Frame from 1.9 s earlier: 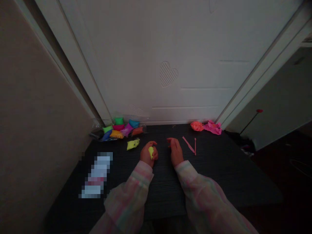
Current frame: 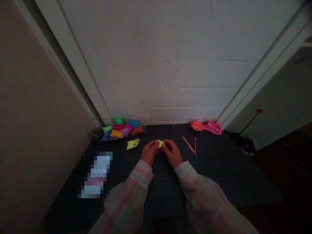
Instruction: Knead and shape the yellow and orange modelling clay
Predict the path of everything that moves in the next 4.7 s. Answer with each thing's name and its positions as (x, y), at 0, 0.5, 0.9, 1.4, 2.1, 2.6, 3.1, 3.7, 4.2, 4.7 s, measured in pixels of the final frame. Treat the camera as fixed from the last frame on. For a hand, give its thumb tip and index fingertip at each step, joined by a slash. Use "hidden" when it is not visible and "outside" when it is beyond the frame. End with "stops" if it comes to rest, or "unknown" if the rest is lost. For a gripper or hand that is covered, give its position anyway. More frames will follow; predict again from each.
left hand: (158, 143)/(159, 141) (159, 143)/(158, 141) (158, 144)/(156, 141) (160, 145)/(157, 143) (160, 145)/(158, 141) (164, 147)/(163, 142) (164, 148)/(164, 145) (166, 149)/(165, 146) stops
right hand: (163, 146)/(162, 142) (163, 146)/(162, 142) (163, 146)/(161, 142) (160, 148)/(161, 142) (163, 145)/(163, 143) (165, 144)/(165, 143) (164, 144)/(164, 140) (167, 142)/(165, 142) (163, 145)/(163, 140) (171, 140)/(165, 142)

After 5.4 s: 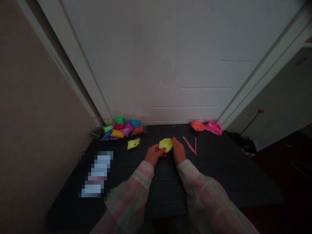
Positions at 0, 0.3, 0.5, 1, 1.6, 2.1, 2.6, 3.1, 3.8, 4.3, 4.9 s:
right hand: (172, 140)/(167, 142) (165, 144)/(166, 142) (170, 140)/(168, 142) (170, 141)/(167, 144) (172, 140)/(165, 142) (172, 140)/(169, 141) (170, 141)/(167, 143) (167, 143)/(166, 143) (173, 140)/(168, 140) stops

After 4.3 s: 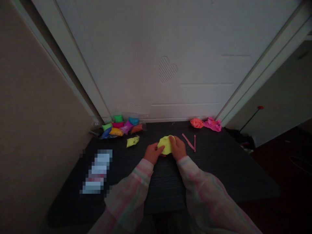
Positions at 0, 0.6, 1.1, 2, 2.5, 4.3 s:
left hand: (166, 146)/(165, 146) (162, 146)/(162, 147) (163, 144)/(160, 139) (157, 142)/(157, 140) (162, 144)/(162, 141) (157, 145)/(157, 143)

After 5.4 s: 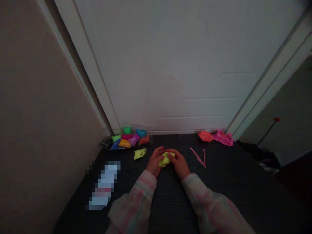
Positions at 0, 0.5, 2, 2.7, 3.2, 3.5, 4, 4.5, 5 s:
large piece of yellow clay: (166, 159) (168, 156) (165, 157) (165, 156) (154, 156) (158, 157) (159, 159) (155, 161) (158, 163)
small piece of yellow clay: hidden hidden hidden hidden (186, 147) (169, 151) (169, 151) (176, 151) (174, 152)
left hand: (165, 157)/(164, 149) (166, 153)/(167, 148) (167, 152)/(167, 153) (164, 151)/(166, 149) (156, 151)/(156, 149) (158, 149)/(160, 151) (165, 155)/(164, 153) (155, 147)/(155, 157) (162, 153)/(161, 148)
right hand: (169, 155)/(167, 151) (172, 151)/(170, 147) (168, 154)/(167, 151) (169, 153)/(168, 149) (186, 146)/(186, 145) (172, 150)/(171, 147) (171, 151)/(172, 148) (174, 150)/(174, 146) (171, 152)/(169, 150)

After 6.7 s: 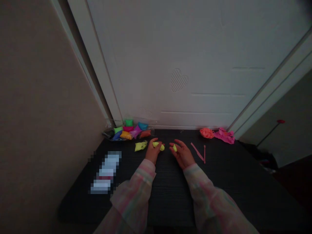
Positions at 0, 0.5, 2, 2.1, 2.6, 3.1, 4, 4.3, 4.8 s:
small piece of yellow clay: (175, 148) (174, 145) (166, 145) (166, 145) (168, 147) (169, 148) (168, 144) stops
left hand: (162, 143)/(158, 139) (164, 145)/(163, 141) (168, 146)/(164, 146) (167, 146)/(163, 146) (168, 146)/(167, 145) (169, 147)/(167, 145) (163, 142)/(164, 144) (165, 144)/(165, 144) (167, 146)/(166, 146)
right hand: (174, 145)/(176, 141) (172, 145)/(173, 142) (170, 147)/(171, 143) (168, 148)/(169, 146) (170, 147)/(170, 148) (170, 147)/(170, 146) (174, 144)/(174, 142) (173, 144)/(174, 143) (176, 143)/(177, 142)

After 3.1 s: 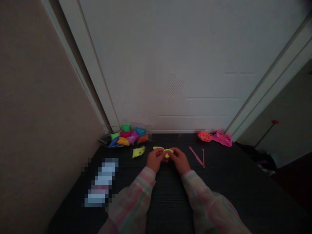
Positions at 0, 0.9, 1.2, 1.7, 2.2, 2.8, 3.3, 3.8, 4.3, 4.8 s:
left hand: (167, 153)/(165, 151) (161, 147)/(162, 149) (164, 150)/(164, 150) (165, 151)/(165, 152) (164, 151)/(163, 150) (165, 152)/(167, 150) (169, 155)/(169, 157) (165, 151)/(163, 149) (165, 152)/(164, 150) (166, 153)/(163, 151)
right hand: (168, 153)/(169, 152) (172, 150)/(173, 147) (172, 150)/(172, 148) (174, 149)/(175, 147) (175, 148)/(176, 147) (170, 151)/(171, 149) (167, 155)/(166, 151) (170, 152)/(170, 148) (169, 153)/(167, 150) (167, 155)/(166, 151)

